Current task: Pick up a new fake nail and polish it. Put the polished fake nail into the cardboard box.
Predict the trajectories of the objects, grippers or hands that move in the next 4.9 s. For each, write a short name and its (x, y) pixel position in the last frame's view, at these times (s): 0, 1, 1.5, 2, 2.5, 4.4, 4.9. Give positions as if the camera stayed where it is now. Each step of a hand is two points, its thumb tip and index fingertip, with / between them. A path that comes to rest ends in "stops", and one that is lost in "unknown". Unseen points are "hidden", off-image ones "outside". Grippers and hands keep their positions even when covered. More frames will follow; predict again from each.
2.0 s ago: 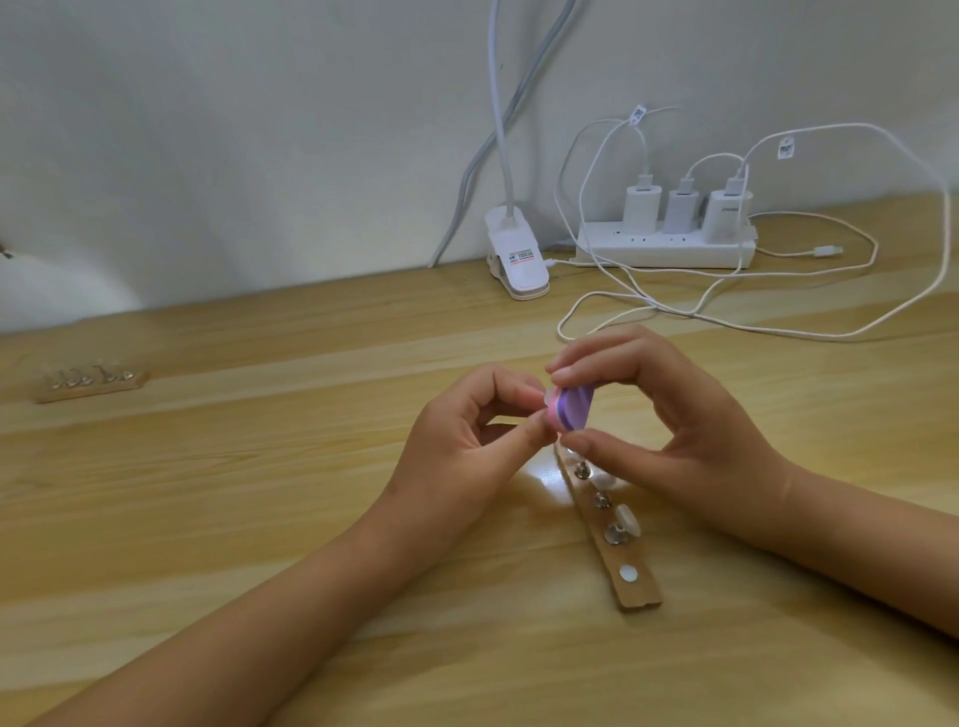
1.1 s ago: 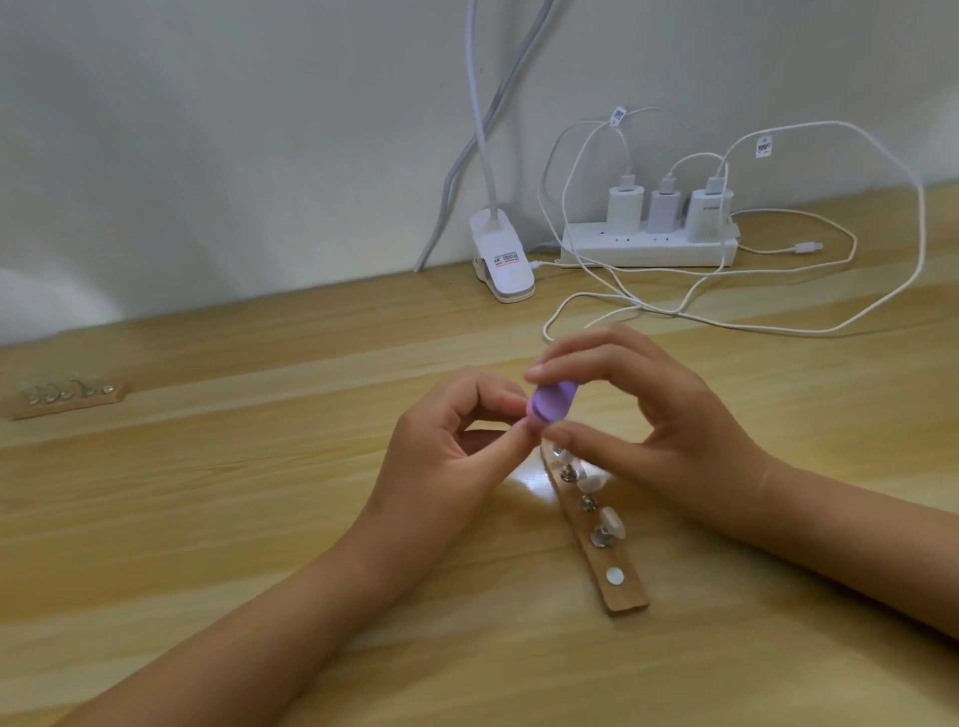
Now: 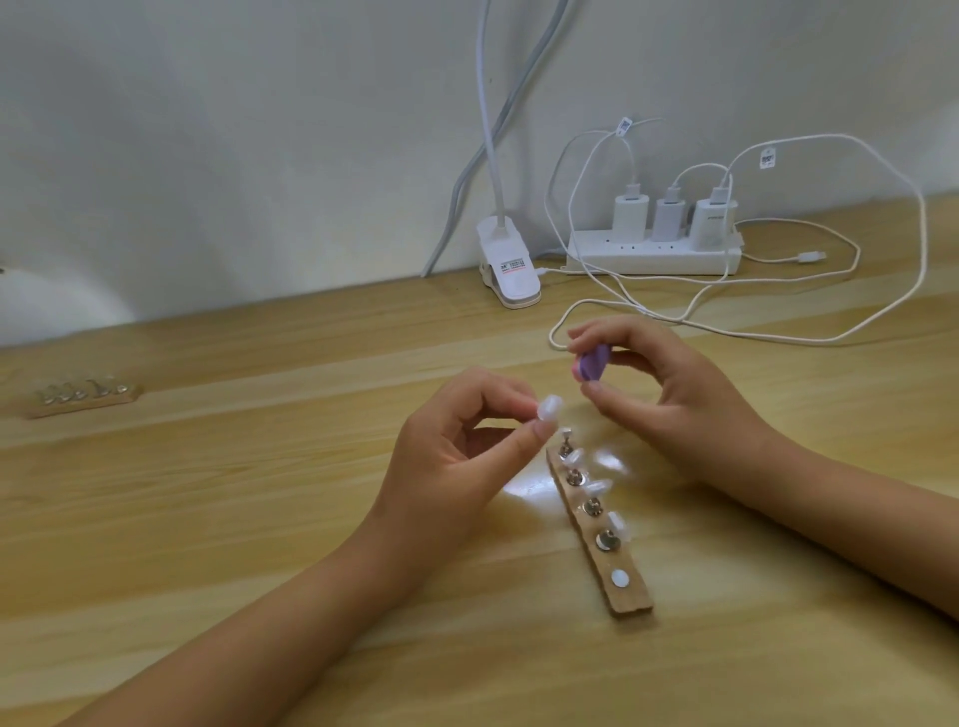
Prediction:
pink and purple nail buffer: (593, 363) (566, 375) stops
wooden nail holder strip: (599, 532) (599, 532) (853, 482) hidden hidden hidden hidden
fake nail on metal stand: (548, 408) (625, 570) (939, 452) hidden hidden hidden hidden
left hand: (557, 423)/(538, 426) (483, 386)/(473, 389) (447, 372)/(445, 379) unknown
right hand: (581, 390)/(570, 355) (678, 674)/(687, 535) (935, 488)/(951, 465) unknown

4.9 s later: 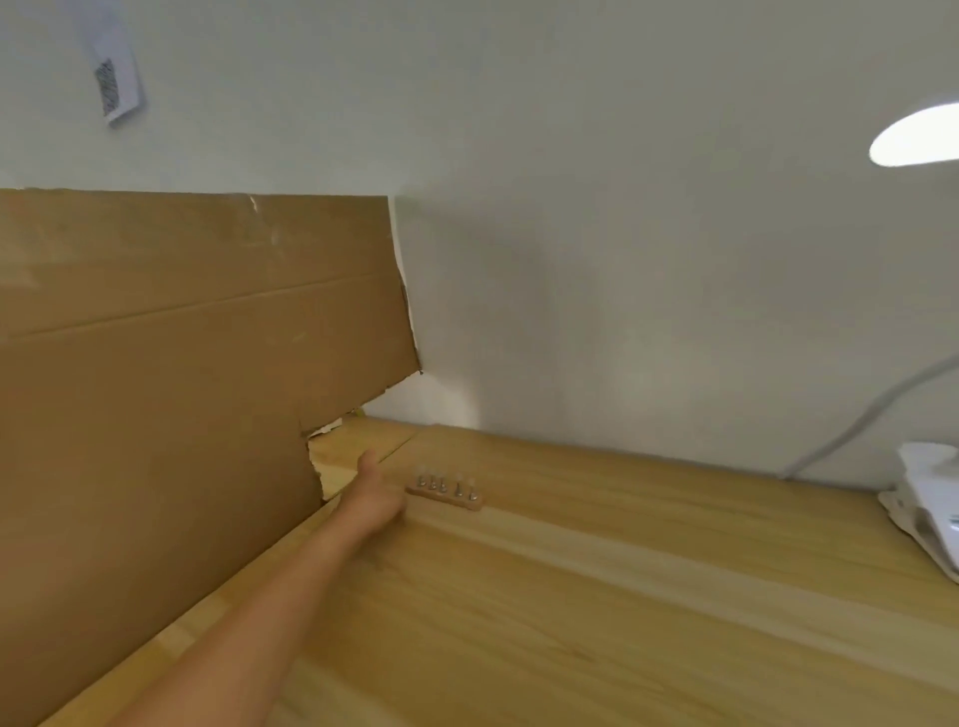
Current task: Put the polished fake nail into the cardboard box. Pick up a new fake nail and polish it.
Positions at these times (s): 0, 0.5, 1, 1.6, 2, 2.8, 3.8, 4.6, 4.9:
wooden nail holder strip: (444, 493) (636, 561) outside outside hidden hidden hidden hidden hidden

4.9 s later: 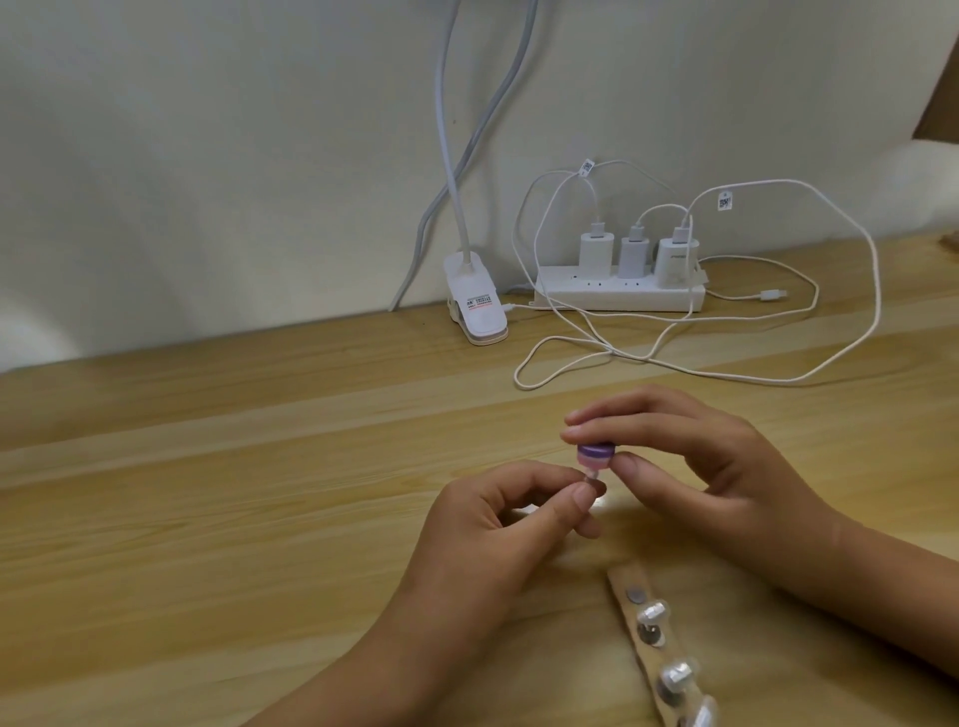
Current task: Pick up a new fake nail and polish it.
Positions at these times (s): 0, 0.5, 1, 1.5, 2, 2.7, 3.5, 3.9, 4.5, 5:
pink and purple nail buffer: (595, 454) (595, 469) (599, 469) (603, 466) (603, 465) (601, 458) (621, 417) (599, 447) (596, 454) (592, 470)
left hand: (605, 491)/(613, 490) (610, 489)/(612, 496) (613, 491)/(605, 504) (607, 494)/(614, 498) (611, 503)/(619, 499) (599, 492)/(608, 498) (601, 487)/(609, 473) (589, 488)/(588, 479) (596, 493)/(588, 486) (600, 482)/(593, 478)
right hand: (603, 461)/(569, 437) (612, 462)/(567, 452) (609, 465)/(571, 457) (606, 469)/(576, 451) (611, 467)/(570, 448) (608, 472)/(580, 441) (628, 437)/(610, 394) (605, 471)/(582, 428) (600, 478)/(579, 435) (593, 481)/(576, 437)

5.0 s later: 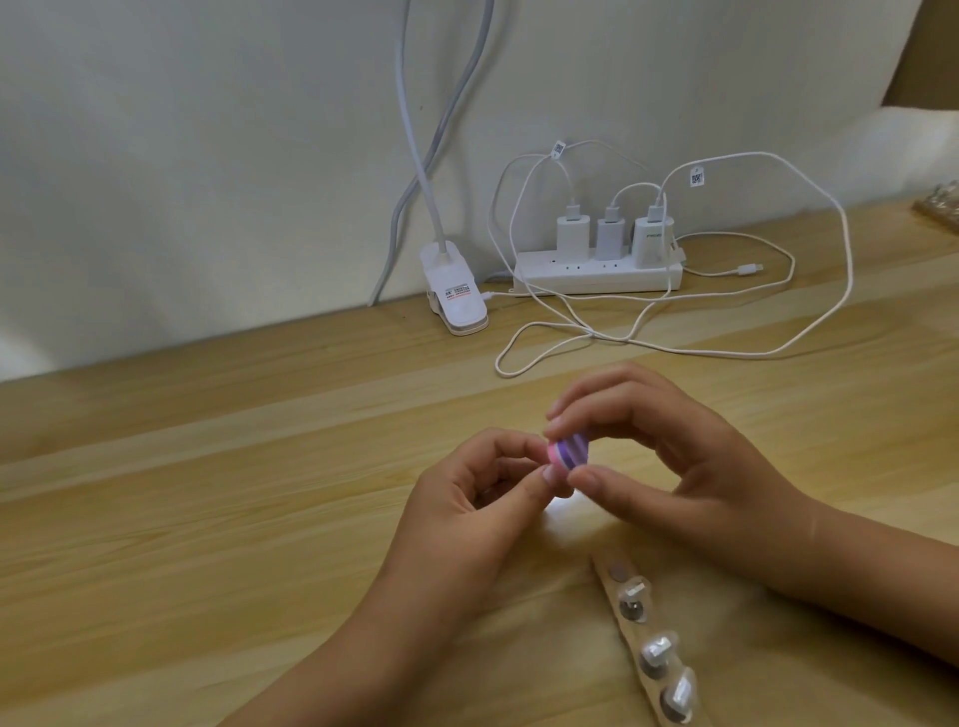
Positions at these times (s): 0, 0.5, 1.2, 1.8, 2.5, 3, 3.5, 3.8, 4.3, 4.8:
pink and purple nail buffer: (568, 453) (570, 458) (578, 471) (602, 375) (598, 379) (586, 398) (575, 432) (574, 451) (575, 468) (574, 455)
fake nail on metal stand: hidden hidden hidden (632, 552) (599, 524) stops
fake nail on metal stand: (632, 598) (632, 598) (632, 598) (632, 598) (618, 552) (540, 440) (561, 457) hidden hidden hidden
left hand: (575, 464)/(568, 461) (584, 471)/(567, 467) (586, 504)/(588, 498) (639, 565)/(634, 546) (647, 580)/(626, 567) (566, 469)/(550, 447) (577, 470)/(580, 472) (577, 466)/(583, 482) (581, 487)/(585, 495) (573, 481)/(584, 483)
right hand: (569, 463)/(551, 421) (568, 468)/(554, 430) (576, 465)/(547, 463) (604, 375)/(591, 362) (613, 373)/(592, 357) (590, 399)/(567, 382) (567, 452)/(547, 413) (578, 458)/(543, 426) (578, 462)/(541, 448) (576, 465)/(548, 441)

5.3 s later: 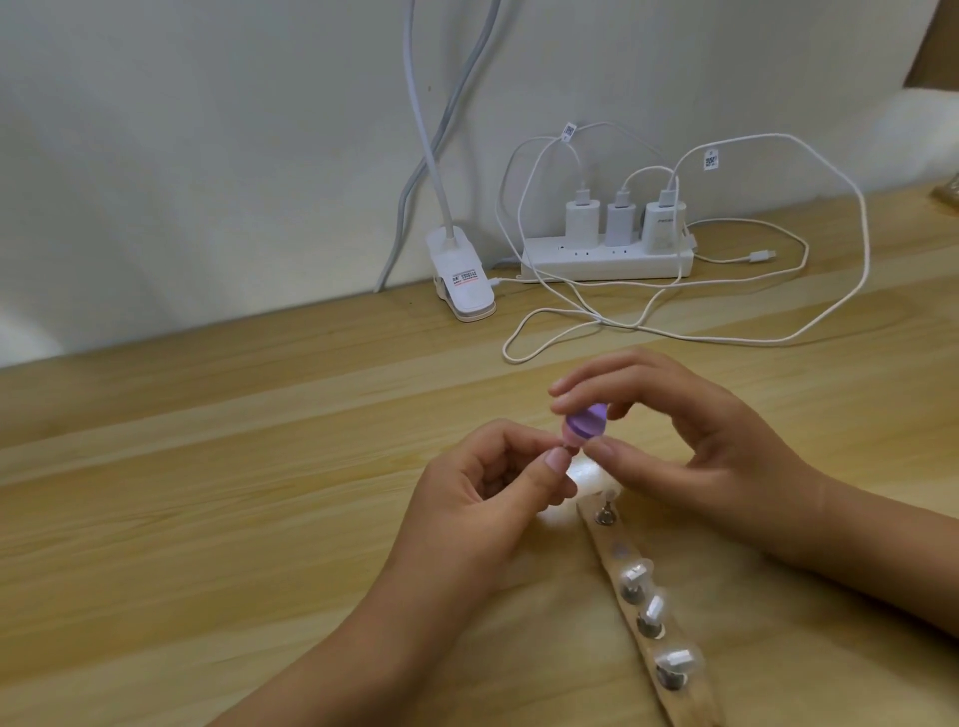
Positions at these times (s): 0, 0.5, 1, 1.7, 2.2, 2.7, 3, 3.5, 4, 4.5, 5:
pink and purple nail buffer: (584, 424) (591, 427) (586, 439) (579, 434) (578, 419) (577, 425) (579, 422) (581, 454) (574, 460) (593, 456) (585, 449)
fake nail on metal stand: hidden (584, 453) hidden hidden (554, 431) (559, 435) (561, 436) hidden hidden hidden hidden
left hand: (573, 457)/(585, 456) (580, 466)/(593, 467) (590, 463)/(594, 457) (571, 458)/(577, 460) (564, 451)/(557, 456) (567, 458)/(570, 461) (576, 456)/(573, 461) (580, 458)/(572, 464) (591, 464)/(578, 463) (586, 474)/(592, 481) (593, 464)/(592, 472)
right hand: (585, 446)/(560, 415) (591, 441)/(560, 424) (595, 449)/(560, 427) (583, 437)/(559, 405) (579, 435)/(558, 400) (582, 439)/(559, 398) (585, 442)/(559, 402) (575, 457)/(556, 420) (576, 463)/(543, 428) (596, 452)/(563, 453) (586, 455)/(556, 446)

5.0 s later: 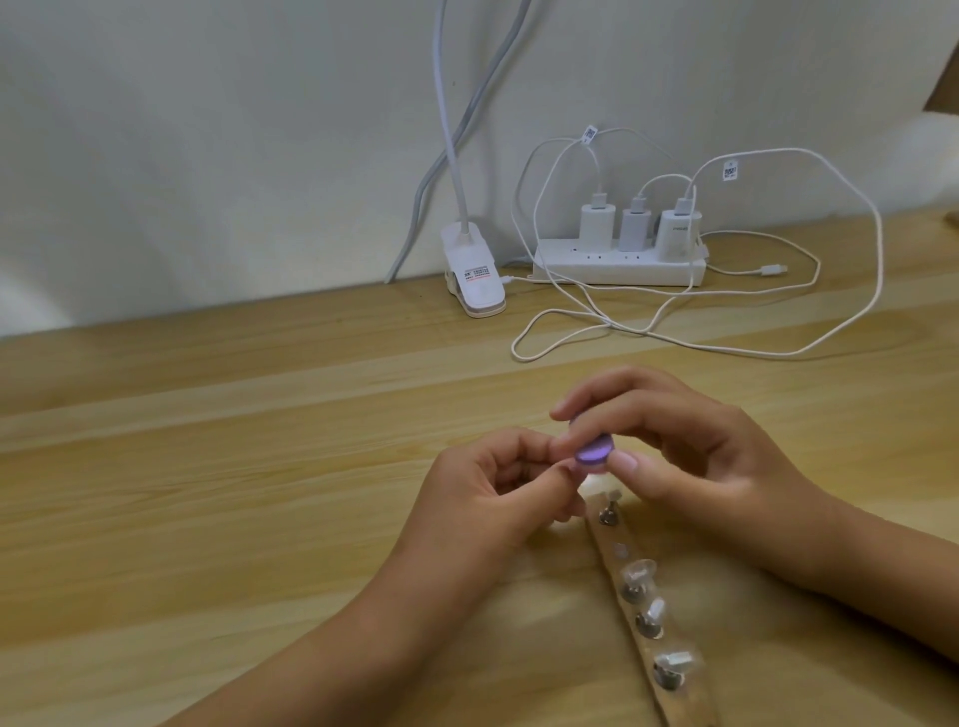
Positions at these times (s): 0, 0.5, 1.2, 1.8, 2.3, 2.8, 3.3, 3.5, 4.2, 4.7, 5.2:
pink and purple nail buffer: (593, 448) (595, 423) (596, 431) (588, 435) (595, 417) (599, 395) (600, 406) (597, 430) (597, 434) (596, 429) (591, 422)
left hand: (601, 464)/(600, 471) (589, 453)/(590, 458) (587, 460)/(593, 460) (592, 460)/(592, 463) (588, 452)/(589, 457) (580, 456)/(584, 452) (584, 457)/(586, 450) (592, 454)/(585, 449) (580, 455)/(581, 451) (586, 461)/(589, 459) (596, 470)/(598, 463)
right hand: (595, 454)/(564, 443) (606, 442)/(578, 417) (604, 432)/(570, 420) (596, 449)/(566, 428) (600, 432)/(576, 410) (617, 401)/(591, 363) (609, 424)/(602, 384) (586, 461)/(568, 395) (582, 455)/(600, 399) (588, 434)/(582, 403) (590, 428)/(579, 417)

